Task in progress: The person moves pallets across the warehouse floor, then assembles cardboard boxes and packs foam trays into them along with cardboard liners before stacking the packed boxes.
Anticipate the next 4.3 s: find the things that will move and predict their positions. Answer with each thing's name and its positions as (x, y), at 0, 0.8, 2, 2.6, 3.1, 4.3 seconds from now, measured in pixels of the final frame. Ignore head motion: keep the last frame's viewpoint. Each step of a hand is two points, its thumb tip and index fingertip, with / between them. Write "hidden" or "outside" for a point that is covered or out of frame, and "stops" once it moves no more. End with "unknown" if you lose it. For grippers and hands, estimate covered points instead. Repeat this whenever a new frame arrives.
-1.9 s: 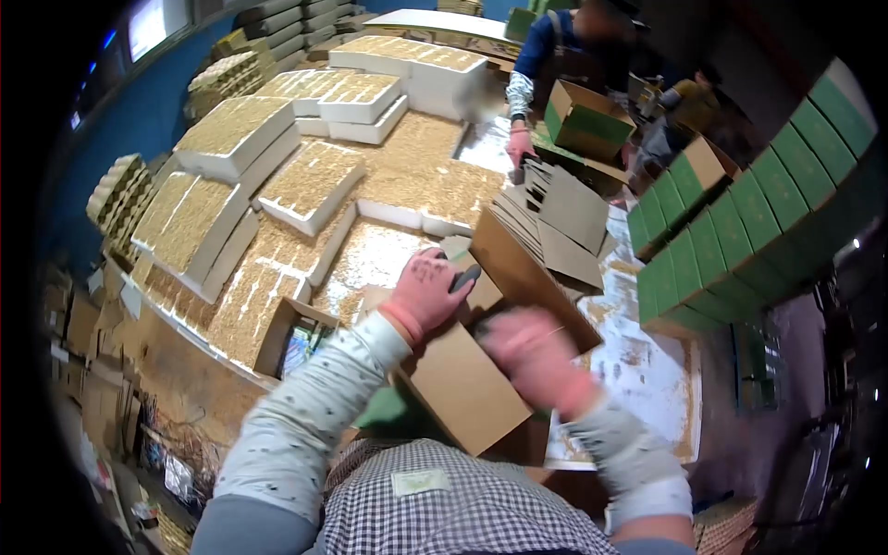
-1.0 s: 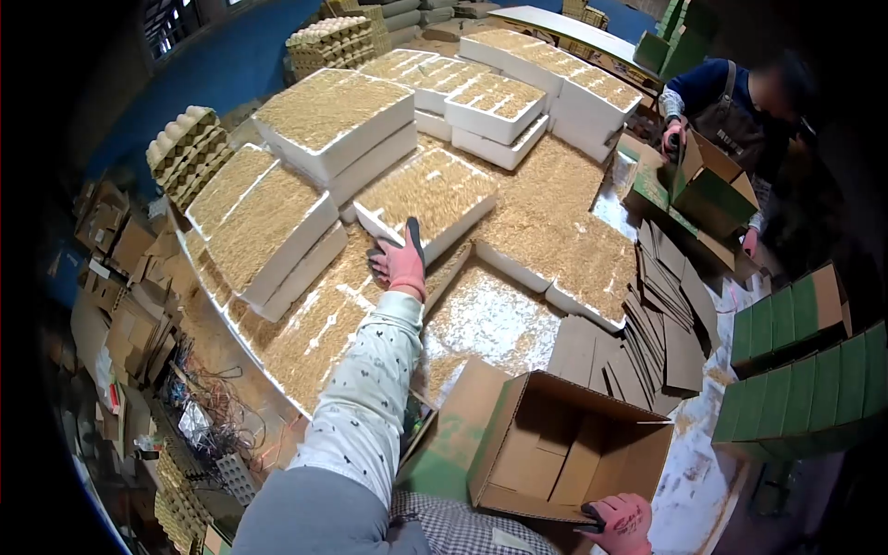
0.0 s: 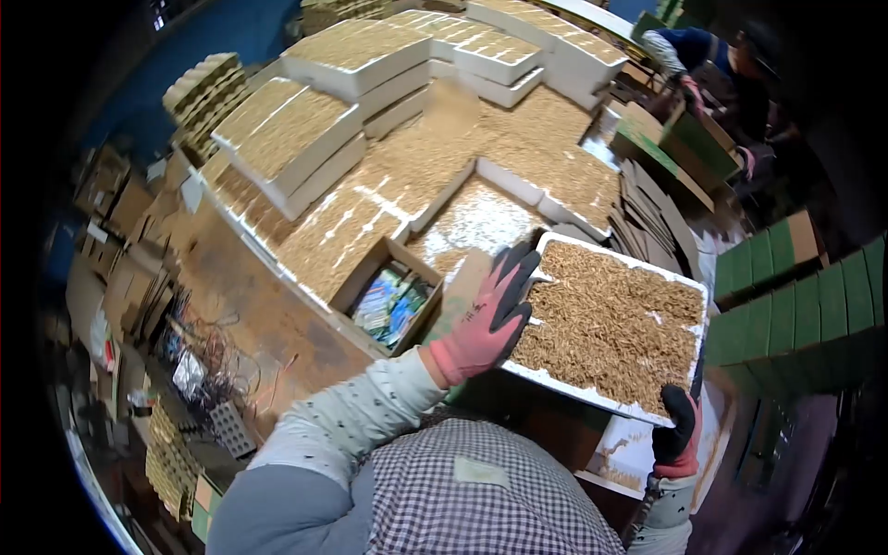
green and brown cardboard box: (555, 409) (555, 409) (587, 304) (602, 348) (576, 339) (693, 422)
green and brown cardboard box: (465, 291) (465, 291) (465, 291) (465, 291) (465, 291) (610, 383)
white foam tray filled with husks: (606, 326) (571, 338) hidden hidden hidden hidden
cardboard liner sheet: hidden (660, 274) (679, 382) (679, 382) hidden hidden
left hand: (514, 311)/(515, 259) (432, 258)/(423, 236) (521, 360)/(551, 335) (515, 339)/(519, 254) (536, 347)/(533, 279) (618, 388)/(657, 351)
right hand: (658, 412)/(660, 394) (667, 268)/(690, 262) unknown

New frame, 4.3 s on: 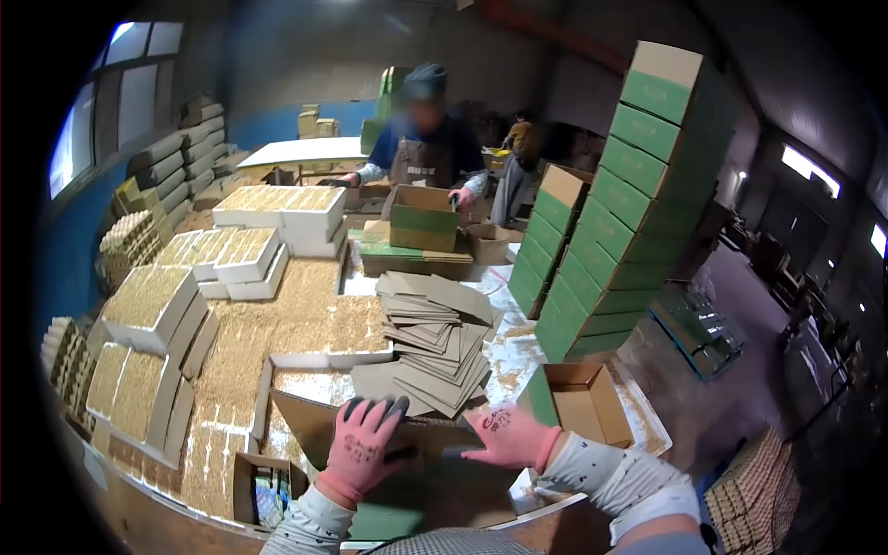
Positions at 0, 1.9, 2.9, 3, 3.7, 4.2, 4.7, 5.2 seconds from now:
green and brown cardboard box: (402, 458) (374, 452) (384, 475) (386, 458) stops
white foam tray filled with husks: (140, 395) (144, 390) (370, 448) (382, 457) (382, 457) (382, 457) (382, 457) hidden
cardboard liner sheet: hidden hidden hidden hidden (429, 374) (448, 312) (431, 306) (374, 457)
blue printed leaflet: hidden hidden hidden hidden (352, 444) (384, 447) (384, 447) hidden
left hand: (411, 458)/(408, 418) (144, 424)/(140, 437) (272, 476)/(251, 463) (281, 507)/(264, 500) (338, 463)/(328, 433) (344, 477)/(337, 437) (332, 469)/(300, 423) (312, 475)/(314, 438)
right hand: (464, 449)/(474, 412) (420, 490)/(410, 470) (427, 453)/(431, 437) (433, 463)/(427, 425) (429, 392)/(428, 376) (492, 300)/(490, 298) (501, 335)/(508, 300) (441, 433)/(445, 420)

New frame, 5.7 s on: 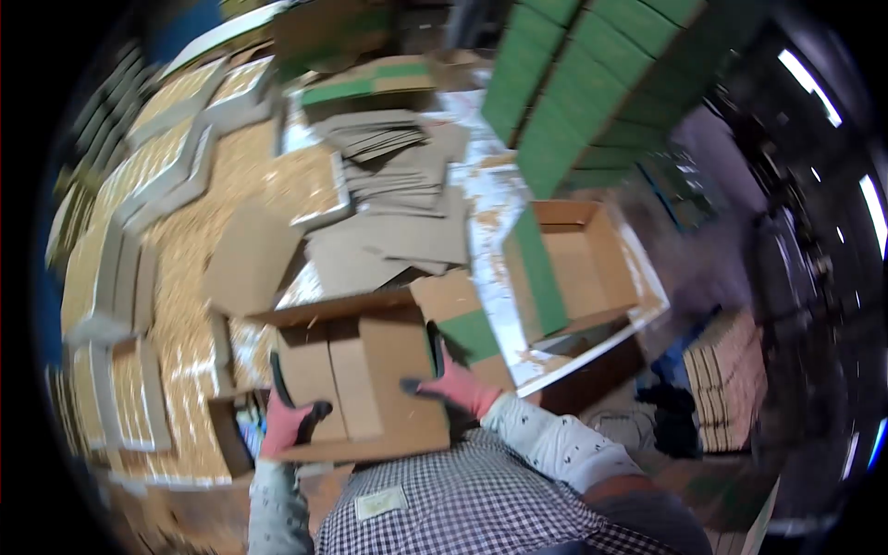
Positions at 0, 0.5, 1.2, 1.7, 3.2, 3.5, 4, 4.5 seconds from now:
green and brown cardboard box: (572, 271) (549, 266) (539, 307) stops
green and brown cardboard box: (354, 377) (630, 299) (600, 260) (580, 253) stops
green and brown cardboard box: (461, 333) (461, 333) (461, 333) (395, 364) (397, 339) (400, 326) (410, 318) (430, 352)
white foam tray filled with husks: (136, 393) (136, 393) (136, 393) (136, 393) (136, 393) (136, 393) (129, 398) (296, 319)
left hand: (324, 405)/(292, 357) (529, 177)/(541, 187) (518, 237)/(520, 225) (360, 331)/(335, 302) (270, 361)/(252, 340) (198, 417)/(189, 398) (139, 441)/(141, 439) (234, 419)/(237, 395)
right hand: (413, 383)/(440, 327) (631, 368)/(640, 360) (620, 306)/(610, 295) (669, 313)/(698, 286) (439, 276)/(432, 277) (415, 397)/(404, 377) (393, 405)/(368, 373) (413, 309)/(396, 290)

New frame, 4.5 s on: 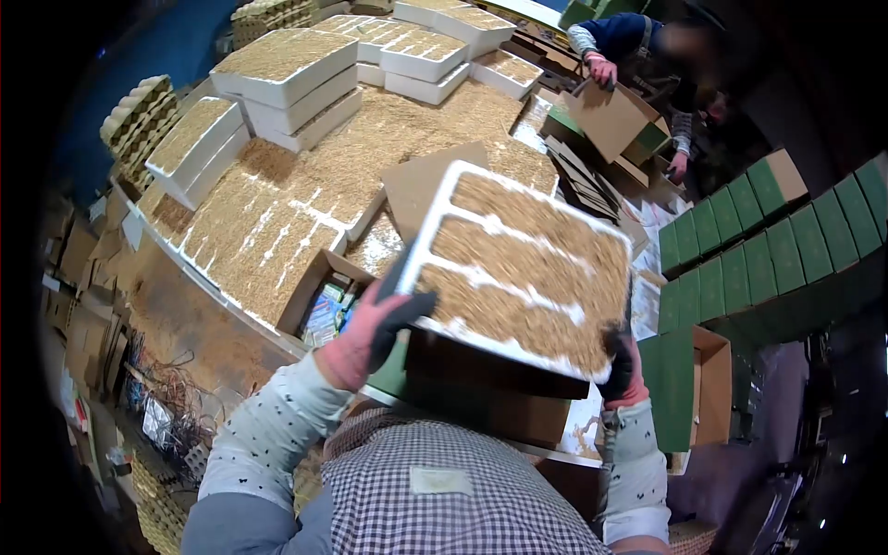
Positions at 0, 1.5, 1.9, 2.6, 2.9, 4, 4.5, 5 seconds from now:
green and brown cardboard box: (687, 388) (687, 388) (687, 388) (687, 388) (659, 395) (653, 385) stops
green and brown cardboard box: (493, 382) (493, 382) (493, 382) (474, 363) (730, 419) (703, 386) stops
green and brown cardboard box: (393, 372) (393, 372) (393, 372) (393, 372) (393, 372) (515, 324) (508, 319) (517, 332)
white foam tray filled with husks: (520, 273) (495, 260) hidden hidden hidden hidden hidden hidden
cardboard liner sheet: (423, 183) (567, 172) (507, 331) (514, 347) (752, 412) hidden hidden hidden
left hand: (404, 293)/(416, 278) (450, 307)/(447, 260) (468, 340)/(483, 318) (476, 340)/(476, 319) (660, 336)/(665, 318) (545, 315)/(559, 271) (487, 282)/(483, 226) (520, 264)/(517, 224)
right hand: (613, 337)/(599, 316) (611, 196)/(631, 170) (553, 347)/(564, 332) (575, 400)/(616, 368) (730, 475)/(732, 462) (644, 384)/(684, 332) (590, 340)/(599, 281) (579, 317)/(599, 285)

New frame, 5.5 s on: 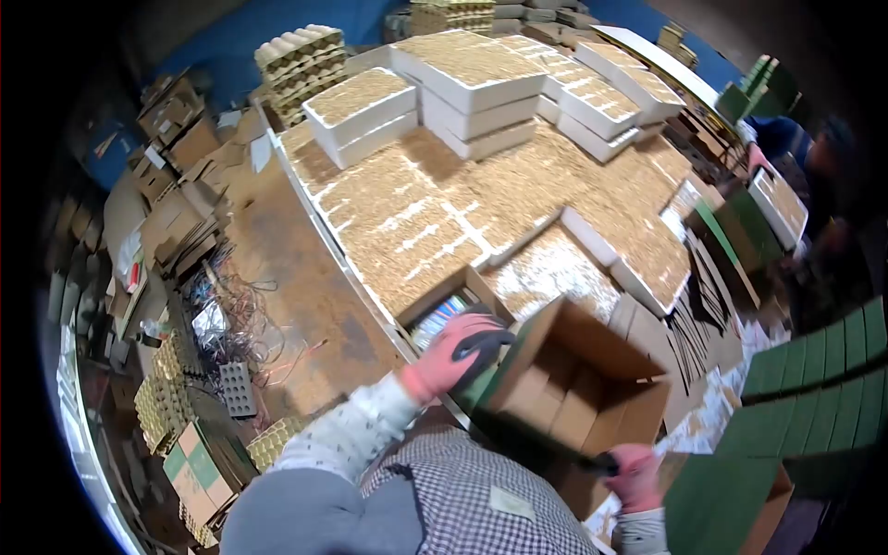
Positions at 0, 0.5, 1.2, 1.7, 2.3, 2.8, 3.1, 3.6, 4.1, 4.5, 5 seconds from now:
green and brown cardboard box: (576, 395) (565, 385) (557, 466) (570, 396) (571, 387) (571, 387) (568, 390) (637, 452) (750, 524) (758, 531) (755, 514)
green and brown cardboard box: (475, 395) (475, 395) (475, 395) (475, 395) (475, 395) (475, 395) (475, 395) (475, 395) (475, 395) (475, 395) (559, 420)
white foam tray filled with husks: (413, 253) (413, 248) (627, 386) (557, 389) (557, 389) hidden hidden hidden hidden hidden hidden
cardboard liner sheet: hidden hidden hidden (688, 394) (680, 386) (534, 385) (539, 396) (539, 396) (715, 520) hidden hidden
blue printed leaflet: hidden hidden hidden (448, 321) (606, 389) hidden hidden hidden hidden hidden hidden
left hand: (478, 340)/(484, 314) (375, 267)/(357, 255) (543, 362)/(552, 322) (438, 337)/(427, 323) (537, 385)/(571, 348) (514, 405)/(531, 383) (498, 397)/(517, 325) (606, 428)/(619, 395) (755, 478)/(768, 458) (683, 427)/(681, 411) (593, 392)/(604, 355)
right hand: (599, 477)/(617, 464) (575, 467)/(587, 448) (650, 474)/(657, 462) (594, 448)/(616, 435) (708, 411)/(707, 422) (608, 446)/(610, 431) (602, 428)/(606, 421) (653, 523)/(692, 507) outside outside (704, 531)/(744, 508)

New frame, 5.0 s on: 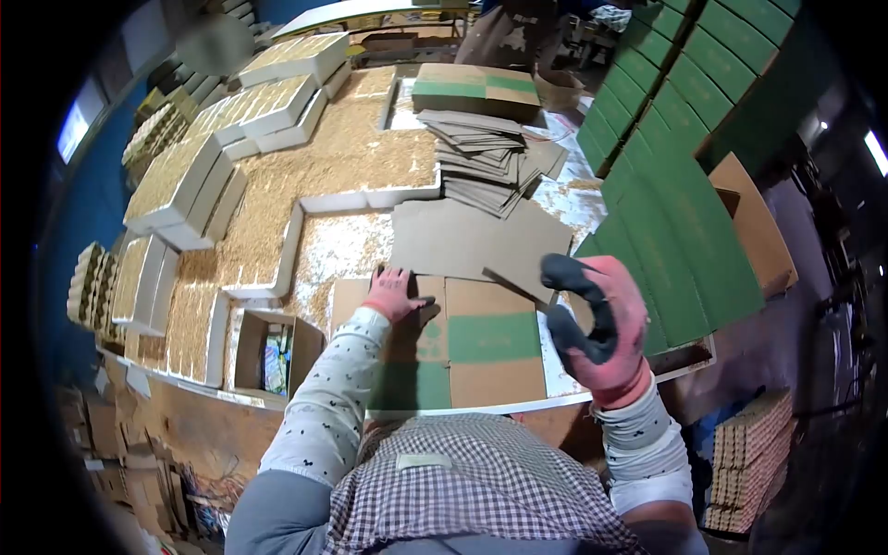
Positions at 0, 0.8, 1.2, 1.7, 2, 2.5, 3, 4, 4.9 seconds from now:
green and brown cardboard box: (444, 343) (368, 321) (417, 303) (399, 317) (395, 310) (386, 304) (409, 374) (409, 374) (396, 321)
white foam tray filled with husks: (257, 247) (257, 247) (257, 247) (257, 247) (257, 247) (252, 239) (428, 270) (413, 334) hidden
small cardboard box of leaflets: (275, 357) (275, 357) (275, 357) (275, 357) (258, 358) (241, 352) stops
cardboard liner sheet: (506, 247) (506, 247) (506, 247) (506, 247) (506, 247) (506, 247) (502, 244) (492, 238) (408, 327)
left hand: (425, 302)/(406, 269) (331, 323)/(309, 270) (402, 272)/(381, 275) (313, 293)/(315, 268) (299, 312)/(290, 300) (254, 282)/(249, 278) (330, 333)/(317, 291) (229, 333)/(215, 325) (353, 356)/(314, 303)
right hand: (551, 336)/(570, 271) (415, 266)/(410, 207) (452, 311)/(440, 291) (506, 277)/(513, 251) (455, 375)/(457, 354) (445, 377)/(429, 334) (527, 328)/(526, 297) (532, 273)/(530, 235) (447, 328)/(448, 321)

